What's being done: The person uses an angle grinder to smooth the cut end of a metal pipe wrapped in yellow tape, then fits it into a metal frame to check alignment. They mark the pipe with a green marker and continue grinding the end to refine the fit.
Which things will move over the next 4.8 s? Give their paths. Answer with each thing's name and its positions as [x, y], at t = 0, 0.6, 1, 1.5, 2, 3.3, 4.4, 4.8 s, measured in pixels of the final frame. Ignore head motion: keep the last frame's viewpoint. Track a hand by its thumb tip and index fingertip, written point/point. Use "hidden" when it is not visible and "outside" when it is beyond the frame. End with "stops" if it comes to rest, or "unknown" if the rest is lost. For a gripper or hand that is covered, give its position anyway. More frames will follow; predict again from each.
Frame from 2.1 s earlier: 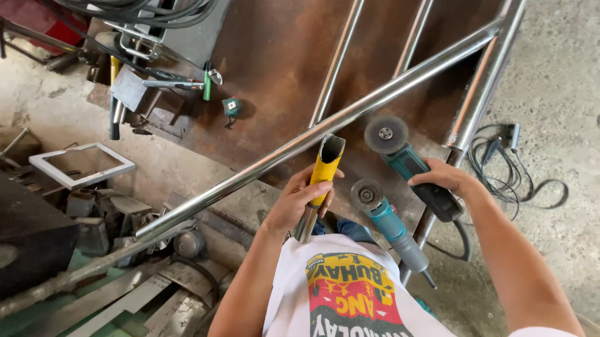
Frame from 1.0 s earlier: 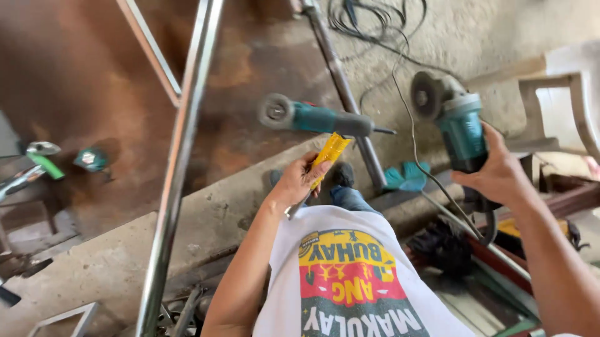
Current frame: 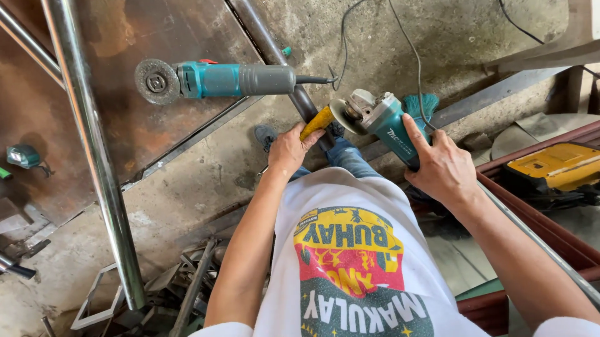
dark teal Makita angle grinder: [392, 129] [393, 128] [398, 128] [398, 130] [384, 128] [379, 129] [377, 130] [378, 125]
short notched steel pipe: [300, 139] [296, 138] [295, 138] [295, 138] [300, 141] [302, 153] stops
left hand: [322, 132]/[308, 135] [319, 133]/[303, 130] [318, 134]/[300, 134] [314, 132]/[295, 140] [307, 124]/[302, 139] [307, 121]/[306, 139] [304, 115]/[307, 135] [303, 116]/[305, 136]
right hand: [410, 175]/[407, 115] [411, 172]/[408, 114] [425, 168]/[410, 116] [420, 172]/[409, 116] [399, 175]/[401, 116] [389, 175]/[396, 119] [393, 173]/[390, 124] [394, 170]/[390, 120]

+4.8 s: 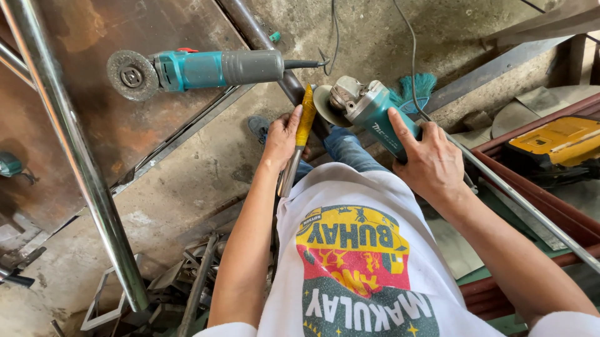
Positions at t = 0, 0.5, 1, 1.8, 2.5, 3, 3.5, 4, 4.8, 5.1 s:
dark teal Makita angle grinder: [380, 116] [384, 115] [387, 116] [392, 116] [393, 114] [397, 109] [398, 105] [399, 112] stops
short notched steel pipe: [298, 148] [298, 149] [298, 149] [296, 148] [295, 149] [293, 150] [292, 151] [287, 148] [278, 138] [285, 141]
yellow tape sleeve: [305, 116] [306, 117] [305, 119] [306, 119] [307, 121] [309, 121] [308, 123] [302, 118] [287, 103] [291, 107]
left hand: [301, 109]/[305, 129] [304, 109]/[304, 130] [303, 108]/[306, 129] [302, 107]/[308, 128] [302, 109]/[307, 130] [302, 110]/[307, 129] [297, 113]/[306, 132] [300, 115]/[301, 130] [276, 101]/[297, 110] [299, 118]/[295, 119]
right hand: [397, 161]/[392, 110] [405, 159]/[397, 110] [407, 157]/[395, 112] [417, 157]/[400, 111] [419, 150]/[398, 110] [426, 146]/[404, 104] [429, 138]/[403, 101] [421, 147]/[411, 100] [421, 151]/[419, 101] [419, 156]/[417, 104]

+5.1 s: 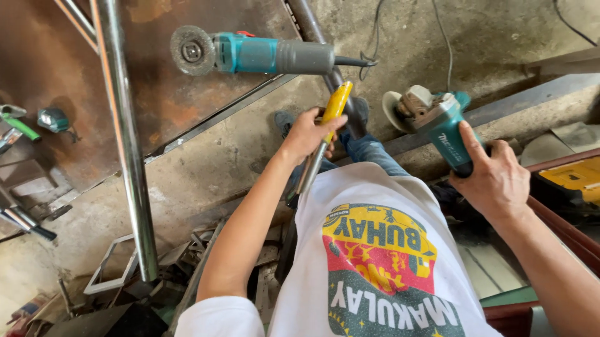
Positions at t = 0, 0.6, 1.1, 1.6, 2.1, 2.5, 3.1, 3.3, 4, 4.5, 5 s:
dark teal Makita angle grinder: [445, 131] [430, 129] [440, 129] [435, 132] [426, 133] [429, 137] [433, 138] [426, 138] stops
short notched steel pipe: [323, 140] [312, 138] [317, 136] [324, 133] [324, 135] [325, 148] [312, 135] [311, 138] [315, 145] stops
yellow tape sleeve: [336, 108] [346, 119] [346, 120] [343, 120] [340, 120] [339, 125] [345, 121] stops
left hand: [343, 120]/[337, 121] [338, 133]/[331, 114] [340, 134]/[331, 117] [342, 135]/[332, 126] [340, 132]/[336, 128] [340, 128]/[340, 133] [334, 134]/[331, 110] [335, 138]/[333, 114] [341, 140]/[334, 116] stops
right hand: [456, 175]/[464, 123] [458, 170]/[443, 127] [466, 171]/[457, 126] [455, 178]/[453, 125] [438, 182]/[447, 128] [435, 188]/[450, 131] [450, 182]/[454, 131] [440, 185]/[445, 133] [443, 188]/[442, 136] [452, 183]/[442, 136] [453, 183]/[442, 135]

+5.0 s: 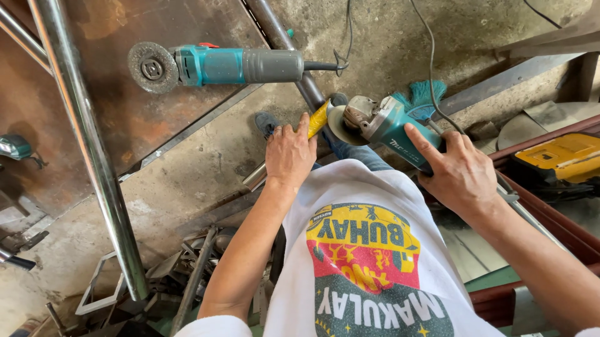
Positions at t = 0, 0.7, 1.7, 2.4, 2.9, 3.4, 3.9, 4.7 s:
dark teal Makita angle grinder: [397, 131] [396, 129] [399, 127] [410, 123] [409, 121] [403, 126] [409, 130] [458, 82]
short notched steel pipe: [287, 144] [288, 146] [285, 140] [288, 140] [295, 136] [293, 134] [289, 132] [199, 182]
yellow tape sleeve: [317, 119] [317, 120] [315, 121] [316, 121] [315, 124] [317, 124] [319, 125] [216, 160]
left hand: [313, 137]/[303, 113] [313, 137]/[303, 115] [309, 136]/[302, 113] [311, 136]/[301, 115] [312, 139]/[306, 120] [312, 136]/[307, 115] [300, 139]/[308, 115] [223, 183]/[202, 157]
right hand: [425, 171]/[408, 125] [423, 171]/[407, 125] [432, 166]/[408, 123] [443, 165]/[422, 120] [433, 166]/[425, 113] [434, 172]/[422, 119] [431, 177]/[428, 123] [470, 161]/[484, 57]

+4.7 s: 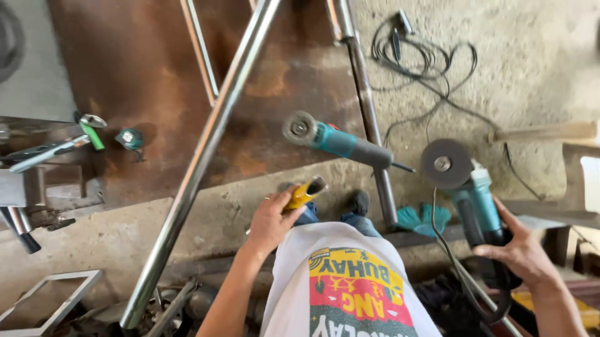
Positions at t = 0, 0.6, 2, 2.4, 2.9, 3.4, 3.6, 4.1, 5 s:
dark teal Makita angle grinder: [472, 204] [350, 92] [342, 103] stops
short notched steel pipe: [286, 203] [172, 126] [208, 110] [190, 125] [177, 154] [175, 143] [184, 120] [159, 143] [158, 145]
yellow tape sleeve: [305, 193] [153, 89] [157, 85] [120, 77] [89, 104] [76, 105] [84, 95] [59, 118] [45, 141]
left hand: [301, 210]/[297, 187] [160, 98]/[178, 89] [195, 76]/[193, 92] [156, 67]/[152, 83] [127, 100]/[129, 121] [85, 74]/[98, 100] [90, 73]/[99, 89] [60, 89]/[65, 101] outside/[9, 130]
right hand: [475, 256]/[490, 195] [361, 112]/[366, 104] [230, 145]/[239, 146] [205, 158]/[223, 155] [191, 181]/[203, 167] [198, 166]/[207, 159] [204, 127]/[213, 116] [167, 149]/[175, 141] [187, 157]/[181, 143]

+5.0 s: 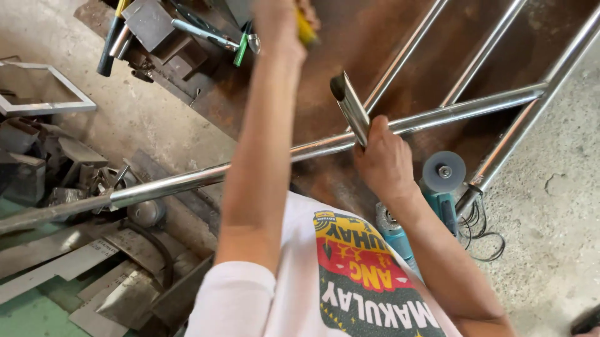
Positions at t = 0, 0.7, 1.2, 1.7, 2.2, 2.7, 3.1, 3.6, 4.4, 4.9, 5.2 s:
short notched steel pipe: [356, 117] [432, 107] [436, 102] [446, 84] [424, 106] [427, 109] [425, 113] [429, 113] [446, 96] [461, 80] [429, 127]
yellow tape sleeve: [304, 26] [191, 173] [353, 108] [359, 86] [344, 96] [346, 100] [369, 101] [388, 115] [405, 97] [344, 108] [337, 117]
left hand: outside [206, 170]/[199, 177] [366, 113]/[350, 101] [372, 91]/[357, 89] [356, 102]/[344, 102] [359, 106]/[346, 106] [383, 106]/[369, 99] [394, 125]/[393, 106] [414, 105]/[407, 91] [353, 112]/[346, 104] [349, 120]/[336, 116]
right hand: [363, 145]/[375, 136] [427, 100]/[434, 102] [434, 92]/[442, 105] [435, 83]/[435, 80] [419, 112]/[413, 107] [413, 110]/[414, 111] [413, 121]/[417, 115] [410, 125]/[412, 117] [425, 111]/[436, 100] [445, 91]/[456, 75] [411, 138]/[414, 125]

